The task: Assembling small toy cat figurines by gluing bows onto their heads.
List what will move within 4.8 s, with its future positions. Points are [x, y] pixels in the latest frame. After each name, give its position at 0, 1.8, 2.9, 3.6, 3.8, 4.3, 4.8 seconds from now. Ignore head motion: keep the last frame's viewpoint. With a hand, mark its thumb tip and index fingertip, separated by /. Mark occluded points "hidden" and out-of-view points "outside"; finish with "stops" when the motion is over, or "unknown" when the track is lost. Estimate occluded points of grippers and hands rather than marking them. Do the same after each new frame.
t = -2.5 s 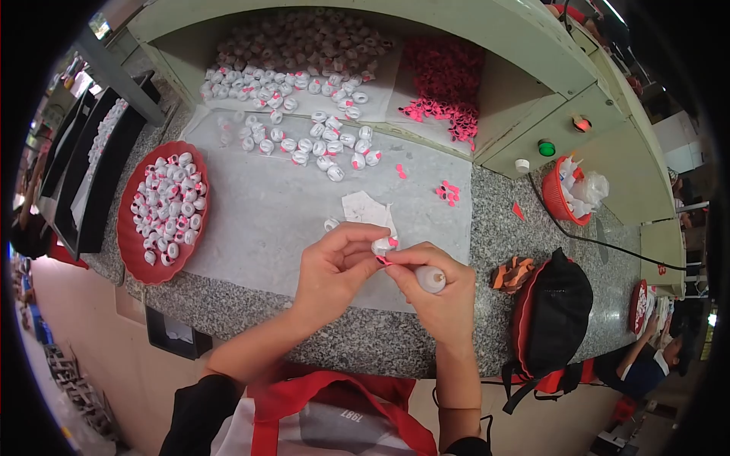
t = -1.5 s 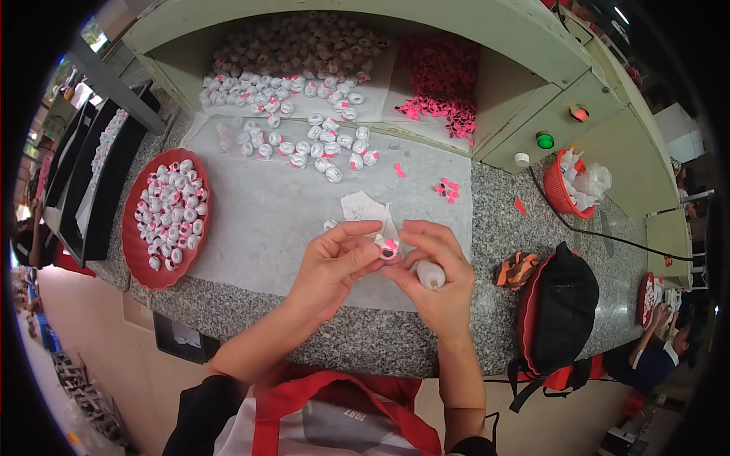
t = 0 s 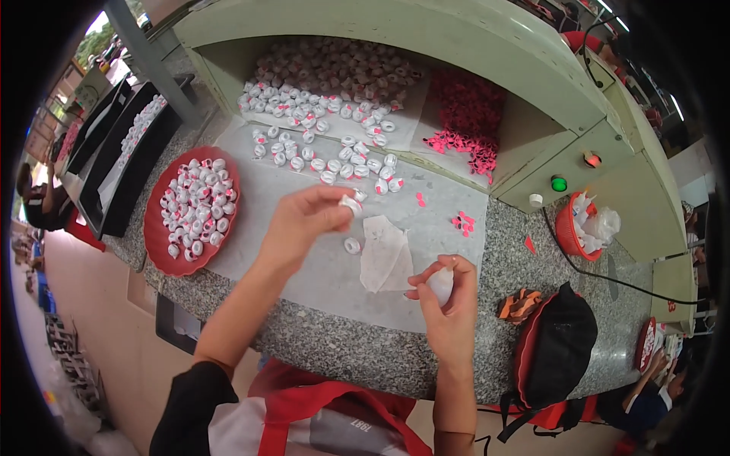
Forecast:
translucent glue bottle: [440, 283] [442, 334] [458, 242] [433, 296] [433, 299] [435, 297] [433, 280]
white toy cat head: [350, 206] [383, 262] [378, 254] [391, 270] [392, 273] [394, 276] [391, 270]
small pink bow: hidden hidden [426, 243] [392, 280] [394, 283] [392, 272] hidden
left hand: [346, 215]/[354, 198] [376, 278]/[379, 247] [373, 267]/[374, 241] [380, 281]/[389, 257] [384, 283]/[393, 260] [381, 280]/[382, 251] [381, 277]/[382, 262]
right hand: [421, 285]/[442, 260] [425, 320]/[439, 306] [431, 240]/[437, 235] [398, 282]/[408, 270] [398, 285]/[407, 272] [396, 287]/[406, 273] [394, 276]/[401, 267]

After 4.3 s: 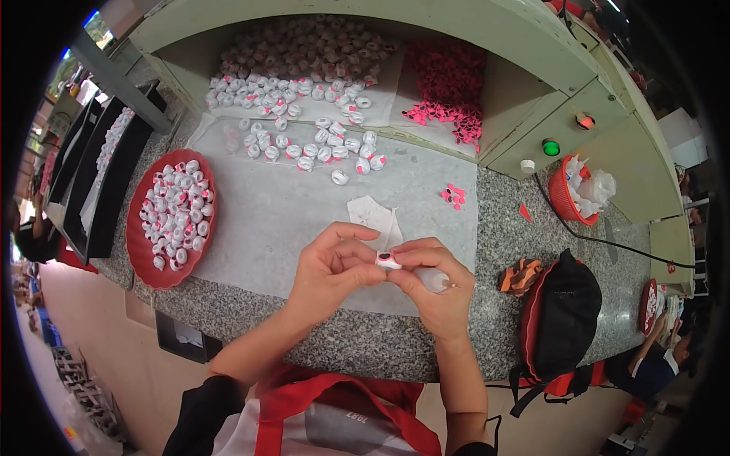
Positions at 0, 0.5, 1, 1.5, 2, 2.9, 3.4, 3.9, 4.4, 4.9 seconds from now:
translucent glue bottle: [433, 279] [429, 261] [395, 273] [432, 259] [437, 313] [431, 317] [438, 317] [442, 318] [477, 203] [473, 257]
white toy cat head: [388, 261] [384, 254] [262, 230] hidden hidden hidden hidden hidden hidden hidden
white toy cat head: [339, 177] [339, 177] [339, 177] [335, 177] [367, 241] [367, 244] [372, 246] [369, 244] [374, 247] [378, 240]
small pink bow: hidden hidden hidden hidden hidden hidden hidden hidden [453, 197] [434, 243]
left hand: [374, 266]/[372, 235] [374, 263]/[374, 247] [263, 246]/[258, 229] [329, 185]/[340, 171] [368, 258]/[365, 223] [366, 261]/[365, 231] [370, 264]/[366, 230] [369, 263]/[364, 230] [373, 267]/[371, 236] [376, 256]/[374, 227]
right hand: [391, 272]/[399, 257] [388, 261]/[394, 250] [360, 270]/[365, 260] [404, 259]/[421, 235] [421, 310]/[439, 285] [413, 305]/[427, 289] [419, 304]/[436, 287] [422, 304]/[435, 288] [460, 207]/[472, 200] [435, 250]/[431, 242]

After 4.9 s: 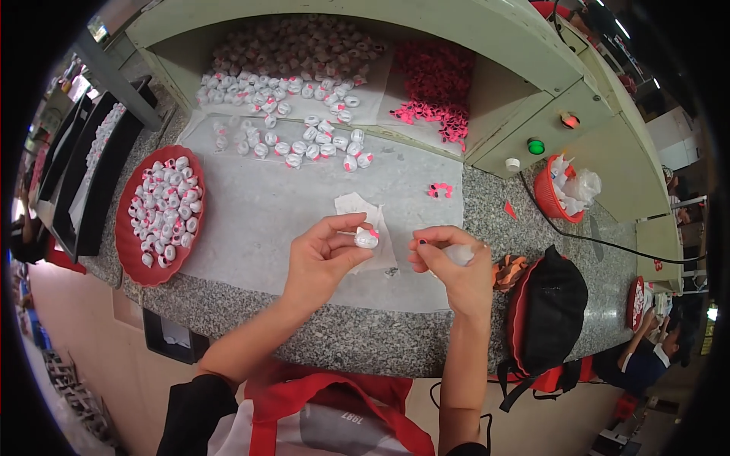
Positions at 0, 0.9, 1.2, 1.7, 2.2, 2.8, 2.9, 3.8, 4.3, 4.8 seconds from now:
translucent glue bottle: [459, 254] [423, 273] [412, 261] [423, 264] [410, 245] [434, 242] [437, 245] [426, 305] [429, 308] [434, 309]
white toy cat head: [366, 237] [373, 250] [365, 241] [374, 257] [284, 214] hidden hidden hidden hidden hidden
white toy cat head: [326, 228] [326, 228] [326, 228] [326, 228] [326, 228] [332, 217] [351, 218] [364, 239] stops
small pink bow: [421, 241] [378, 262] [377, 257] [376, 250] hidden hidden hidden hidden hidden hidden
left hand: [365, 253]/[362, 225] [366, 264]/[375, 238] [359, 251]/[367, 228] [366, 269]/[366, 241] [281, 223]/[279, 207] [340, 230]/[343, 210] [354, 233]/[359, 207] [365, 253]/[363, 222] stops
right hand: [422, 247]/[418, 239] [384, 264]/[391, 248] [375, 255]/[382, 241] [383, 264]/[389, 248] [380, 238]/[385, 234] [419, 249]/[438, 223] [424, 254]/[442, 230] [405, 295]/[426, 276] [407, 295]/[421, 278] [410, 295]/[427, 277]

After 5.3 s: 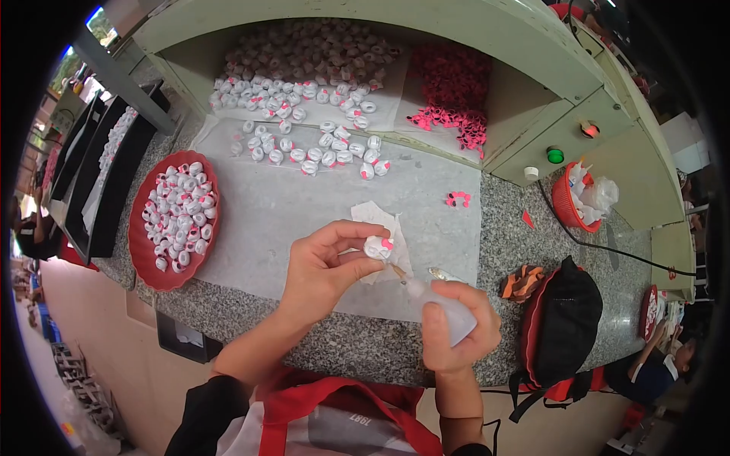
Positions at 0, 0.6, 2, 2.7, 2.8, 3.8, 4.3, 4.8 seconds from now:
translucent glue bottle: [448, 315] [466, 195] [443, 282] [452, 274] [451, 274] [427, 264] [453, 254] [439, 319]
white toy cat head: [378, 246] [382, 248] [402, 262] [403, 270] [403, 268] hidden hidden hidden
white toy cat head: [309, 166] [309, 166] [309, 166] [309, 166] [309, 166] [302, 169] [383, 252] [373, 253]
small pink bow: hidden [446, 204] [401, 272] [403, 262] [402, 261] hidden hidden hidden
left hand: [378, 264]/[377, 229] [384, 262]/[385, 234] [391, 266]/[401, 246] [393, 278]/[397, 257] [394, 277]/[397, 257] [295, 180]/[299, 158] [366, 246]/[383, 234] [376, 266]/[368, 241]
right hand: [434, 301]/[444, 286] [454, 206]/[465, 200] [406, 275]/[413, 255] [410, 272]/[416, 263] [411, 271]/[416, 263] [393, 258]/[399, 253] [440, 264]/[455, 237] [418, 312]/[437, 293]

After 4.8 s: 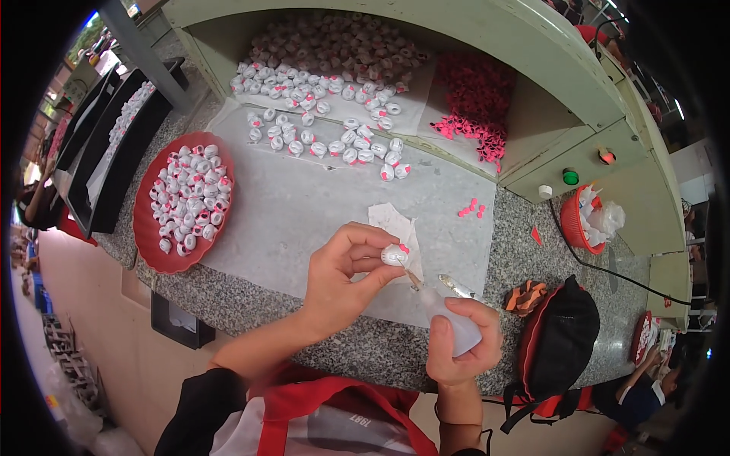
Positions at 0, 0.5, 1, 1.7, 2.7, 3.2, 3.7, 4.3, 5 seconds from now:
translucent glue bottle: [453, 326] [451, 329] [454, 327] [463, 326] [474, 275] [455, 285] [450, 285] [455, 295] [452, 283]
white toy cat head: [395, 255] [398, 258] [402, 258] [400, 255] [401, 253] [417, 261] [417, 264] [420, 280] [418, 271]
small pink bow: hidden hidden hidden hidden [431, 256] [407, 272] [409, 273] [413, 272] hidden
left hand: [394, 268]/[389, 242] [393, 270]/[393, 242] [395, 272]/[394, 242] [394, 275]/[392, 240] [398, 268]/[399, 240] [401, 279]/[415, 250] [402, 276]/[414, 255] [406, 287]/[411, 263] [403, 277]/[403, 263]
right hand: [433, 318]/[454, 300] [432, 316]/[449, 301] [437, 312]/[453, 300] [447, 314]/[463, 303] [441, 260]/[441, 256] [419, 275]/[427, 268] [415, 278]/[422, 265] [412, 294]/[426, 274] [414, 280]/[420, 265]

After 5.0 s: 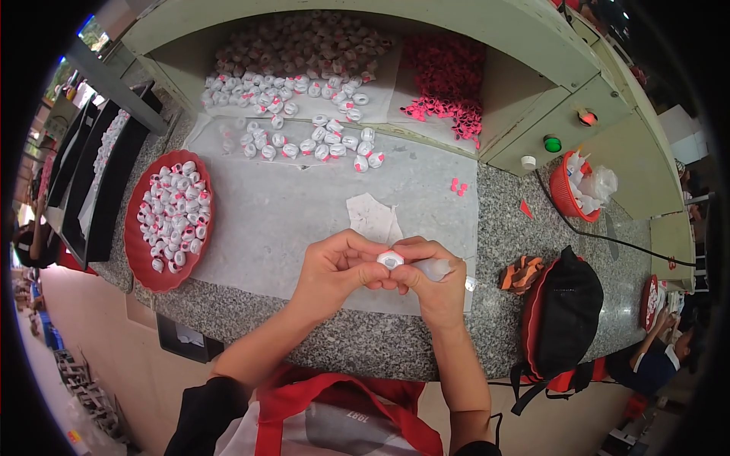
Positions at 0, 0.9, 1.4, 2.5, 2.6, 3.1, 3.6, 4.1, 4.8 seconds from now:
translucent glue bottle: [433, 268] [439, 260] [442, 305] [432, 314] [435, 315] [436, 314] [434, 317] [483, 213] [448, 262]
white toy cat head: [307, 146] [335, 199] [360, 244] [363, 248] [362, 247] [362, 249] [367, 254] [368, 255] [372, 246]
left hand: [382, 267]/[381, 253] [296, 156]/[302, 134] [365, 259]/[358, 227] [364, 265]/[360, 234] [363, 264]/[358, 234] [363, 264]/[359, 236] [366, 269]/[366, 238] [367, 269]/[365, 241] [371, 261]/[372, 233]
right hand: [394, 269]/[398, 253] [412, 250]/[425, 232] [425, 306]/[441, 281] [411, 300]/[424, 287] [413, 301]/[426, 288] [417, 300]/[428, 287] [412, 304]/[422, 291] [471, 213]/[475, 203] [416, 258]/[418, 254]

